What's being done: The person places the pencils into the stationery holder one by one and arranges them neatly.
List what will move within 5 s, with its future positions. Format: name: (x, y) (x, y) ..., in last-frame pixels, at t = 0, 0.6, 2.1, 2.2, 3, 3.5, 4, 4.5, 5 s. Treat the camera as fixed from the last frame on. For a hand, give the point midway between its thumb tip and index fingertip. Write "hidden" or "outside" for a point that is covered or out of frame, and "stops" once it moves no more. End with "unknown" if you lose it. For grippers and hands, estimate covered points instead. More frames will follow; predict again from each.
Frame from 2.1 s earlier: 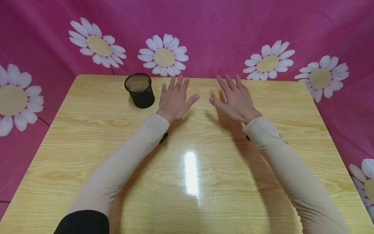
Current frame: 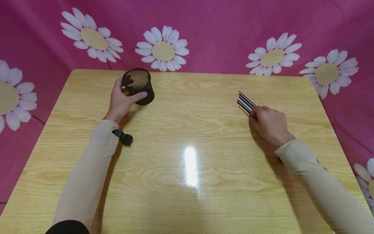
black mesh pencil holder: (138, 86) (151, 89) (196, 113) (197, 114) stops
left hand: (143, 87) (154, 89) (197, 113) (198, 114) (199, 116) stops
right hand: (252, 117) (252, 117) (253, 118) (253, 118) (252, 118) (252, 118) (252, 115) (250, 107) (243, 101)

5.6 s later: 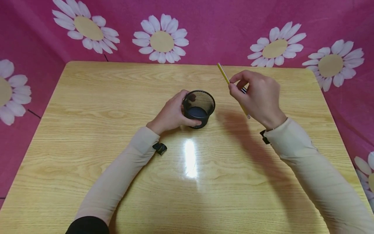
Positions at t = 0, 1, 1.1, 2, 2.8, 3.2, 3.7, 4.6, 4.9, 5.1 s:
yellow pencil: (234, 91) (214, 76) (211, 74) (196, 76) (193, 91) (191, 94) (187, 95) (189, 98) stops
right hand: (232, 84) (215, 72) (213, 69) (199, 73) (195, 88) (194, 93) (191, 96) (201, 88) (211, 86) (219, 86)

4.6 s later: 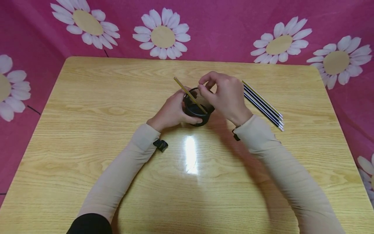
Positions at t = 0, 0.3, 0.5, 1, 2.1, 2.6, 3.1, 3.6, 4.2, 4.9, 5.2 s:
black pencil: (262, 110) (262, 110) (262, 110) (262, 110) (262, 110) (255, 103) (256, 102) (251, 97) (235, 89) (214, 78) (204, 73)
right hand: (202, 85) (213, 83) (221, 83) (237, 89) (256, 105) (257, 107) (256, 105) (251, 96) (235, 86) (217, 77) (209, 73)

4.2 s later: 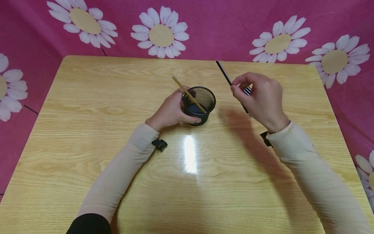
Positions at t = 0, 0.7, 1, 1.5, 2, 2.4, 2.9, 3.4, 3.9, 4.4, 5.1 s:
black mesh pencil holder: (198, 105) (198, 105) (198, 106) (197, 107) (196, 109) (194, 110) (193, 111) (193, 112) (193, 111) (198, 106) (198, 106)
black pencil: (233, 88) (213, 76) (202, 72) (193, 75) (192, 87) (189, 93) (187, 95) stops
right hand: (234, 85) (216, 76) (207, 72) (198, 75) (196, 86) (193, 93) (191, 98) (191, 97) (191, 98) (212, 89) (249, 97)

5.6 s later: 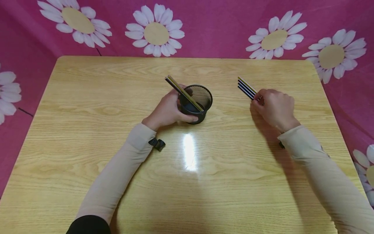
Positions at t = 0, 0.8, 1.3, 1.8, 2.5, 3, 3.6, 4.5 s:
dark blue pencil: (250, 98) (250, 98) (250, 100) (250, 101) (251, 100) (246, 97) (232, 87) (197, 54)
right hand: (254, 101) (256, 102) (256, 102) (256, 102) (254, 101) (249, 96) (235, 87) (203, 64)

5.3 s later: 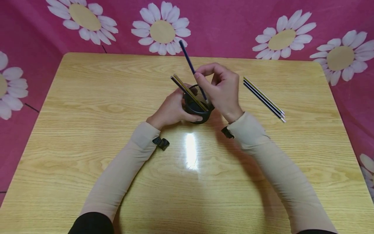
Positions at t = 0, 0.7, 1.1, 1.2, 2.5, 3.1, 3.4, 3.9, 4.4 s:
dark blue pencil: (195, 73) (189, 83) (188, 85) (188, 86) (191, 91) stops
right hand: (199, 75) (194, 84) (193, 87) (193, 87) (207, 86) (237, 90) (249, 94) (259, 97) (261, 99)

